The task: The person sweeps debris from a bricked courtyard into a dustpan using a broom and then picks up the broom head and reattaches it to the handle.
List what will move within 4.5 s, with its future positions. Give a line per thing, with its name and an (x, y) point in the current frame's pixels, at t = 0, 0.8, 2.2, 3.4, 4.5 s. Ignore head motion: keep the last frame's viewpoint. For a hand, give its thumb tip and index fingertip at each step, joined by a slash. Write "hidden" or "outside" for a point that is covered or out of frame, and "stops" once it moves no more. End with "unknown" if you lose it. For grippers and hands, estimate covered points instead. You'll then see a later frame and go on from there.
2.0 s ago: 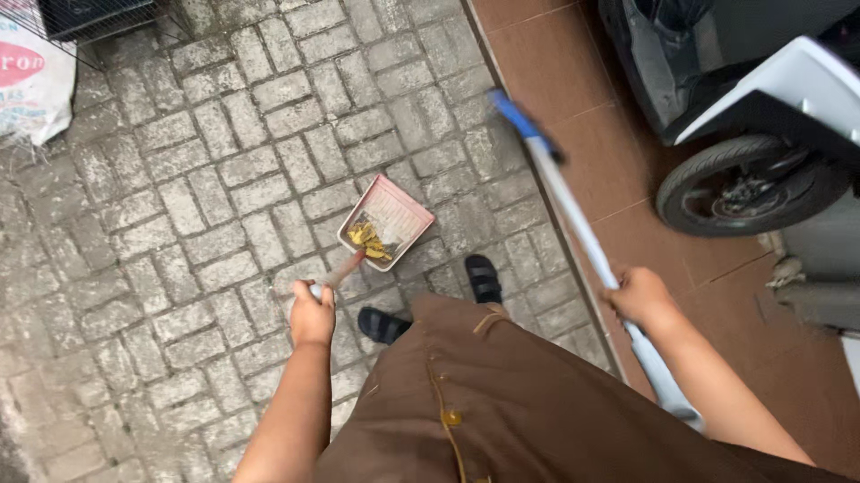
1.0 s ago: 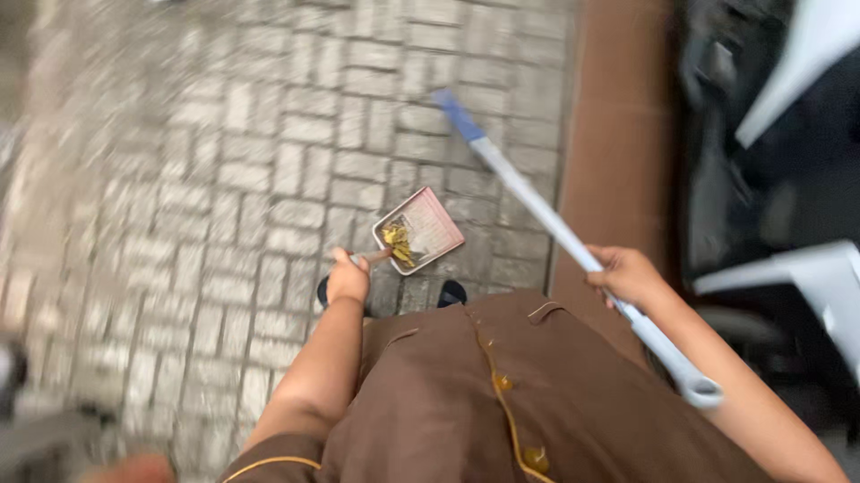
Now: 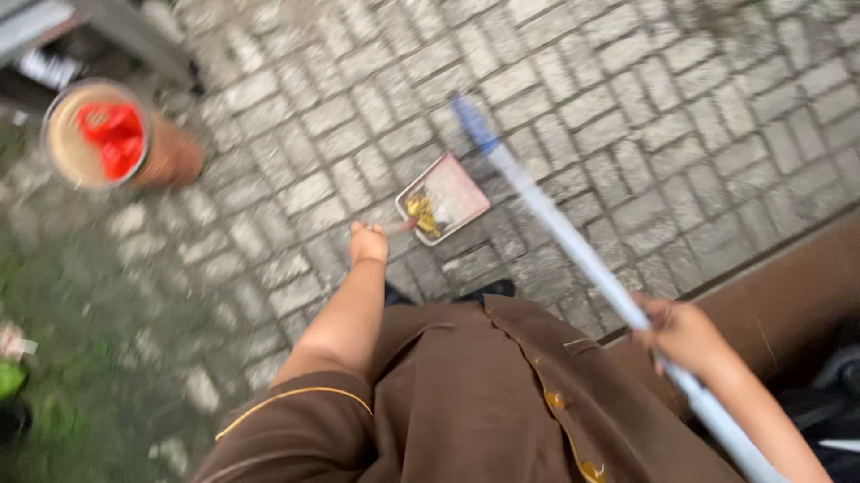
blue broom with black bristles: (551, 219) (338, 212) (172, 22) (112, 8) (122, 6)
pink long-handled dustpan: (441, 201) (279, 213) outside outside outside
yellow dry leaves: (423, 215) (283, 232) outside outside hidden
left hand: (376, 224)/(364, 224) (284, 244)/(287, 254) outside (38, 159)/(21, 181) (113, 177)/(69, 183)
right hand: (631, 335)/(625, 302) (458, 273)/(446, 248) (179, 15)/(186, 21) (113, 8)/(126, 12) (128, 5)/(138, 8)

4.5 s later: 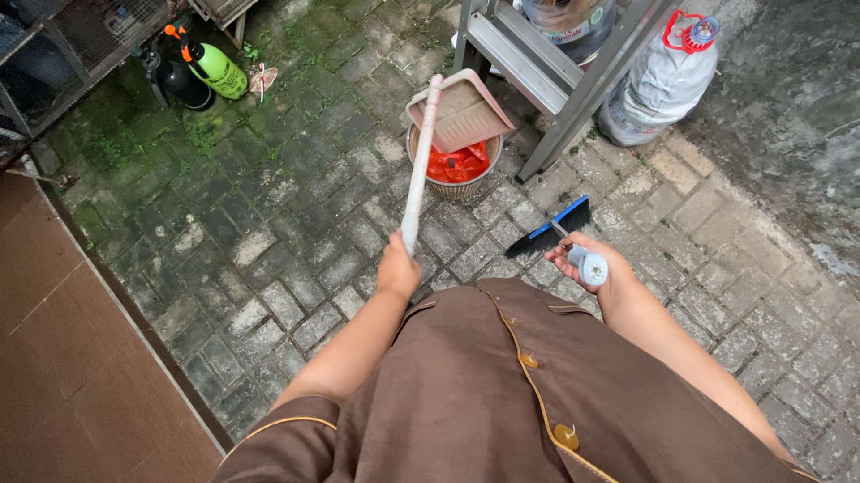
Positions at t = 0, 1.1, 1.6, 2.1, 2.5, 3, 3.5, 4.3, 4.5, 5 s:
blue broom with black bristles: (562, 233) (560, 237) (576, 238) (552, 271) (417, 219) (319, 109) (318, 5) outside outside outside
pink long-handled dustpan: (457, 114) (454, 112) (446, 105) (375, 100) (271, 142) (229, 122) (259, 46) outside stops
left hand: (410, 261)/(396, 230) (398, 282)/(381, 251) (391, 282)/(373, 253) (382, 266)/(366, 257) (312, 256)/(314, 257) (216, 197)/(221, 201) (226, 69)/(237, 75) outside outside outside
right hand: (564, 239)/(564, 246) (560, 245)/(561, 252) (591, 249)/(595, 253) (596, 293)/(611, 311) (472, 228)/(481, 231) (345, 122)/(349, 125) (345, 32)/(335, 35) outside outside outside

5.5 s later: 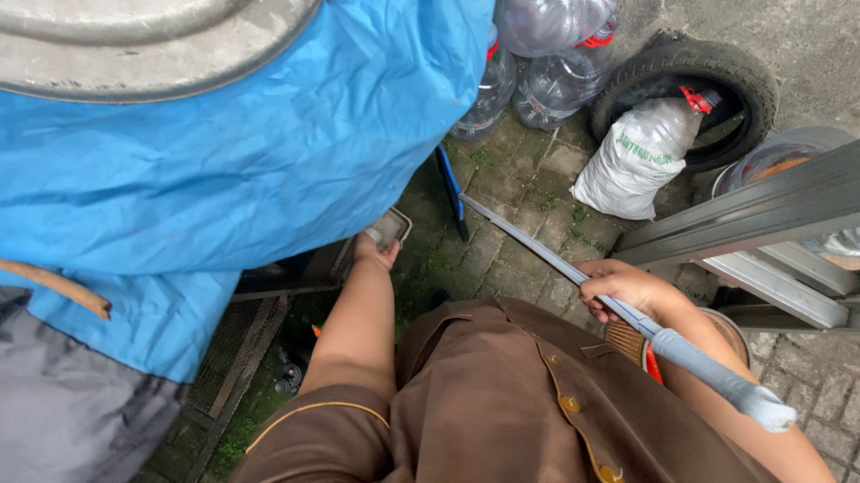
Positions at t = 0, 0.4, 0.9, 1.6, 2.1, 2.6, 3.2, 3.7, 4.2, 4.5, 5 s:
blue broom with black bristles: (535, 247) (619, 296) (678, 378) (633, 470) outside outside outside hidden hidden hidden outside
pink long-handled dustpan: (388, 229) (389, 249) (389, 249) (389, 249) (389, 249) (389, 249) (389, 249) hidden hidden hidden hidden
left hand: (361, 224)/(372, 234) (462, 247)/(459, 261) (527, 284)/(530, 291) (488, 439)/(491, 435) outside outside outside unknown
right hand: (583, 298)/(556, 278) (709, 369)/(660, 328) outside outside outside outside outside unknown

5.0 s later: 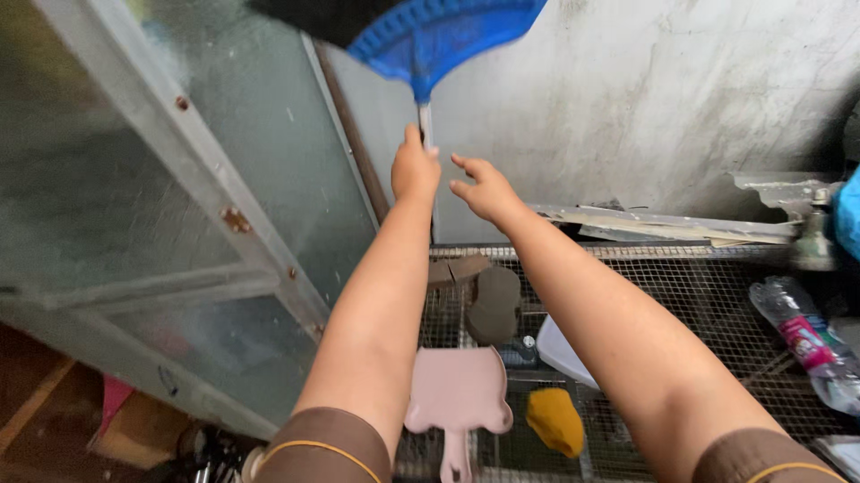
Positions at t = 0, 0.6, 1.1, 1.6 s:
blue broom with black bristles: (425, 121) (428, 178) (427, 200) (427, 207)
left hand: (432, 153)/(417, 138) (433, 212)/(418, 209) (434, 226)/(427, 228) (434, 236)/(424, 238)
right hand: (452, 186)/(454, 156) (442, 215)/(446, 192) (439, 222)/(442, 199) (442, 227)/(445, 205)

